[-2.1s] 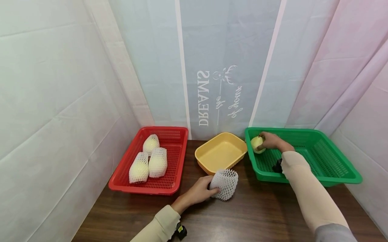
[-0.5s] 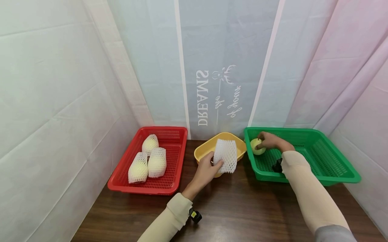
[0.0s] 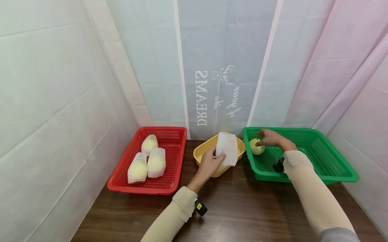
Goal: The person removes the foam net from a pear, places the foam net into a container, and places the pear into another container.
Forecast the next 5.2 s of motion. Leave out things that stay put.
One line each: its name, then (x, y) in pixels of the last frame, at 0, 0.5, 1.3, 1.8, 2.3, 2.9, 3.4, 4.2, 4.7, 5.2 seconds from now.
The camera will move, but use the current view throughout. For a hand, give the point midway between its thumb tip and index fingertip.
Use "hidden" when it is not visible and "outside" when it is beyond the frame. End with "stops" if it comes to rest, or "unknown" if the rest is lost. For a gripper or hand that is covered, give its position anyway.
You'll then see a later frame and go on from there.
white foam net: (227, 149) (226, 146) (226, 144) (225, 145) (224, 146) (223, 150) (223, 152) (221, 154) stops
left hand: (227, 153) (227, 148) (226, 144) (226, 146) (224, 148) (224, 152) (222, 153) (221, 154) (220, 153) (220, 149)
right hand: (261, 141) (260, 142) (252, 148) (247, 155) (237, 160) (233, 168) (232, 169) (232, 168) (231, 168) (226, 166)

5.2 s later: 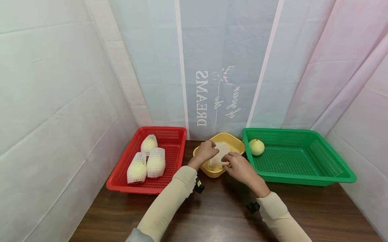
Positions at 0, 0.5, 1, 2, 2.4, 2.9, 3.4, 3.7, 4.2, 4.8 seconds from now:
left hand: (220, 149) (217, 146) (210, 143) (190, 140) (181, 140) (172, 141) (166, 144) (165, 149) (165, 155) (167, 158)
right hand: (226, 166) (219, 161) (212, 159) (196, 159) (192, 159) (188, 160) (185, 162) (184, 163) stops

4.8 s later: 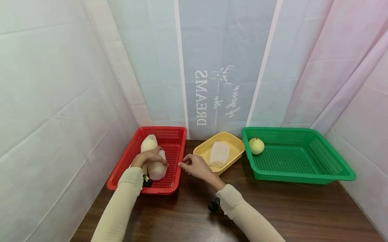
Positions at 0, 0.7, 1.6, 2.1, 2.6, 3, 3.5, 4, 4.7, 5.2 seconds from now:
white foam net: (158, 167) (161, 163) (164, 159) (166, 155) (168, 153) (173, 150) (181, 149) (185, 148) (189, 153) (195, 157)
yellow pear: (157, 167) (161, 161) (164, 154) (167, 148) (169, 145) (173, 142) (181, 141) (185, 141) (191, 147) (196, 150)
left hand: (167, 157) (167, 153) (170, 147) (172, 143) (175, 140) (179, 139) (186, 138) (191, 141) (198, 144) (202, 146)
right hand: (183, 165) (182, 165) (182, 163) (182, 164) (182, 164) (187, 158) (189, 151) (191, 149) (197, 151) (203, 153)

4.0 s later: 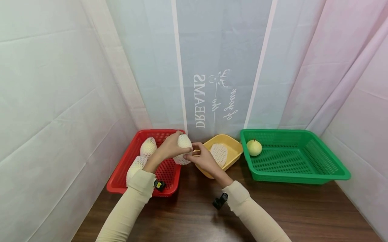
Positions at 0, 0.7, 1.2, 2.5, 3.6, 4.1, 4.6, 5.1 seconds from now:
white foam net: (183, 151) (190, 153) (195, 155) (210, 160) (218, 169) (218, 176) (218, 183) (217, 189)
yellow pear: (184, 144) (190, 147) (195, 150) (210, 157) (218, 165) (218, 174) (218, 181) (217, 186)
left hand: (190, 143) (196, 146) (200, 148) (211, 153) (221, 167) (221, 175) (221, 183) (221, 188)
right hand: (190, 151) (195, 153) (202, 155) (219, 160) (227, 169) (227, 178) (226, 184) (225, 189)

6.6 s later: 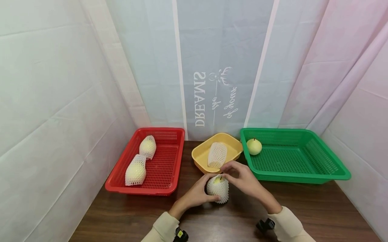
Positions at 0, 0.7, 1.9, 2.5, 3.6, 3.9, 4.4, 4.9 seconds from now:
yellow pear: (217, 188) (218, 188) (218, 188) (218, 187) (221, 184) (221, 182) (222, 180) (224, 176)
right hand: (225, 175) (223, 182) (222, 189) (223, 190) (225, 186) (225, 185) (224, 183) (226, 180)

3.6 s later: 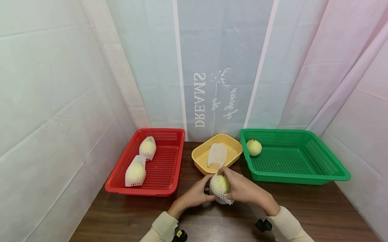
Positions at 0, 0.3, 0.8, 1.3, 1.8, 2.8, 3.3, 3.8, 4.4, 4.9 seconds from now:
white foam net: (219, 192) (219, 190) (218, 188) (218, 186) (219, 183) (220, 174) (219, 169) (220, 163) (222, 154) (223, 151)
yellow pear: (221, 185) (221, 183) (222, 180) (224, 177) (228, 171) (236, 154) (242, 146) (247, 142) (256, 140) (262, 139)
left hand: (222, 188) (222, 187) (220, 187) (218, 186) (220, 182) (217, 176) (217, 171) (218, 165) (220, 157) (221, 154)
right hand: (225, 187) (225, 186) (225, 183) (226, 180) (229, 173) (238, 155) (244, 147) (250, 142) (259, 139) (265, 138)

